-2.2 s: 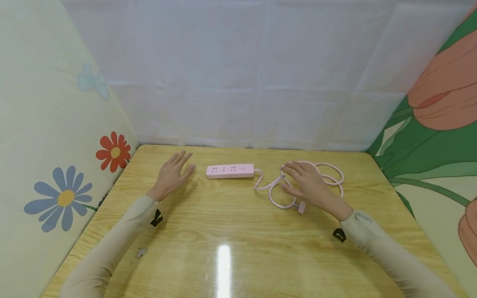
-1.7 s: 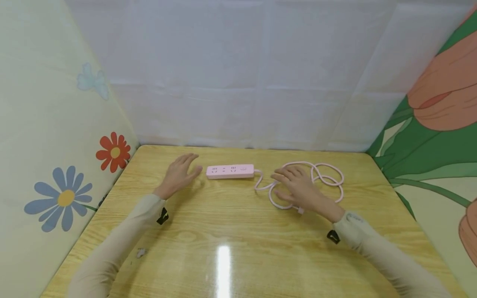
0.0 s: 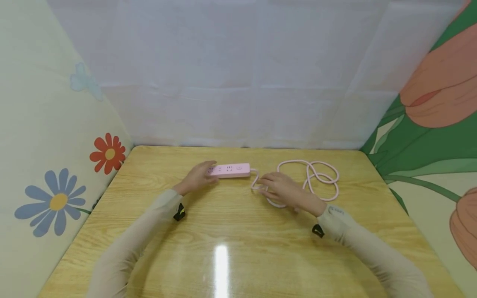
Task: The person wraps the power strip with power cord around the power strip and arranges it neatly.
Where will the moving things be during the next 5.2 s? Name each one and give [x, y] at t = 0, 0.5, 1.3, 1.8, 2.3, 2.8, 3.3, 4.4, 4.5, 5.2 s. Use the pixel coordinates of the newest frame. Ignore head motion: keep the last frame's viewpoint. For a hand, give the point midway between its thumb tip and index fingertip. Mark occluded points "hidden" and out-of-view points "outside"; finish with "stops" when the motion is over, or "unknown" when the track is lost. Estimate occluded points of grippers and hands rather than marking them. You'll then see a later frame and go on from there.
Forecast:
pink power strip with cord: [227, 171] [228, 172] [227, 174] [226, 172] [228, 171] [231, 172] [229, 165] [239, 171] [240, 172] [242, 179]
left hand: [218, 171] [221, 173] [221, 178] [219, 177] [222, 178] [224, 179] [223, 173] [232, 179] [233, 180] [236, 185]
right hand: [261, 189] [262, 191] [264, 192] [266, 188] [272, 187] [274, 191] [279, 190] [267, 193] [266, 192] [272, 176]

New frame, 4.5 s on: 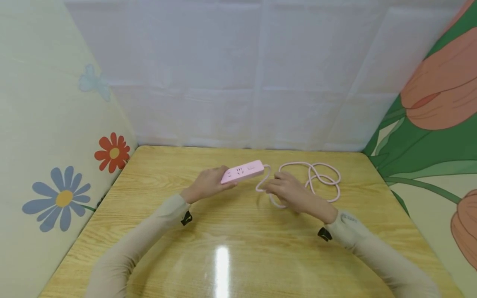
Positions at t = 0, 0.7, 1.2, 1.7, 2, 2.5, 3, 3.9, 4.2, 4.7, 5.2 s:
pink power strip with cord: [241, 172] [243, 178] [244, 183] [249, 186] [251, 183] [251, 181] [248, 176] [247, 168] [247, 167] [247, 167] [245, 171]
left hand: [234, 180] [238, 185] [237, 189] [242, 191] [245, 190] [245, 188] [244, 184] [244, 176] [243, 175] [243, 175] [240, 180]
right hand: [266, 192] [272, 175] [274, 174] [277, 173] [275, 173] [277, 171] [277, 172] [272, 177] [269, 182] [269, 190] [270, 192]

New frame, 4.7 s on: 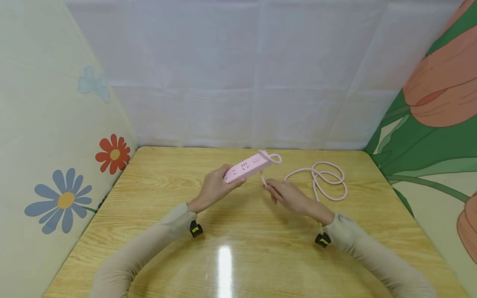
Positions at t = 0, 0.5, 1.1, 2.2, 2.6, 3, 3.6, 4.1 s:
pink power strip with cord: [246, 167] [244, 172] [244, 175] [245, 182] [248, 185] [246, 181] [256, 193] [258, 196]
left hand: [241, 176] [239, 181] [239, 184] [238, 192] [240, 192] [237, 190] [246, 197] [248, 198]
right hand: [268, 191] [269, 193] [269, 192] [274, 181] [277, 177] [281, 171] [282, 175] [279, 167]

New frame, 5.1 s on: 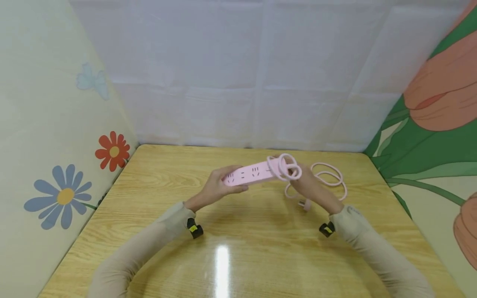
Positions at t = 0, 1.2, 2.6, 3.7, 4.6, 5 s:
pink power strip with cord: [255, 173] [243, 161] [240, 168] [250, 191] [255, 199] [256, 201]
left hand: [248, 181] [238, 168] [232, 175] [240, 195] [244, 199] [245, 202]
right hand: [285, 169] [270, 183] [278, 186] [281, 174] stops

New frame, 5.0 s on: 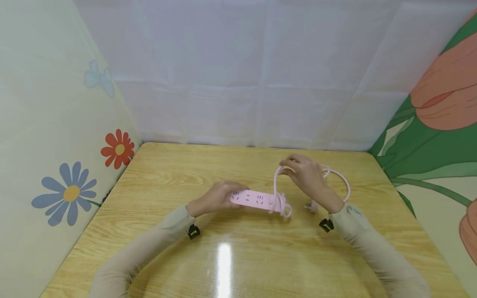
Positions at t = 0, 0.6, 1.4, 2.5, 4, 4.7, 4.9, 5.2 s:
pink power strip with cord: [258, 199] [259, 199] [259, 196] [257, 175] [249, 163] [243, 168] [241, 169] [241, 172]
left hand: [247, 200] [249, 200] [249, 198] [249, 183] [244, 172] [237, 176] [235, 176] [235, 181]
right hand: [282, 170] [281, 171] [283, 172] [280, 173] [265, 191] [264, 196] [266, 193] [266, 191]

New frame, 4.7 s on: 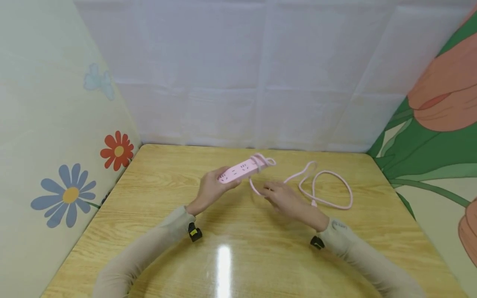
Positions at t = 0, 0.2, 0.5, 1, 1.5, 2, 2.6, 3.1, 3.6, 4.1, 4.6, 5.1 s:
pink power strip with cord: [242, 170] [240, 170] [240, 173] [240, 175] [243, 178] [248, 180] [248, 180] [249, 184] [248, 188] [250, 193] [252, 194] [254, 196]
left hand: [237, 177] [234, 178] [234, 182] [235, 183] [238, 185] [243, 188] [243, 188] [244, 191] [241, 193] [242, 196] [243, 197] [245, 198]
right hand: [263, 197] [265, 194] [265, 192] [264, 190] [270, 185] [273, 181] [276, 176] [279, 179] [274, 177] [284, 175] [284, 171] [288, 160]

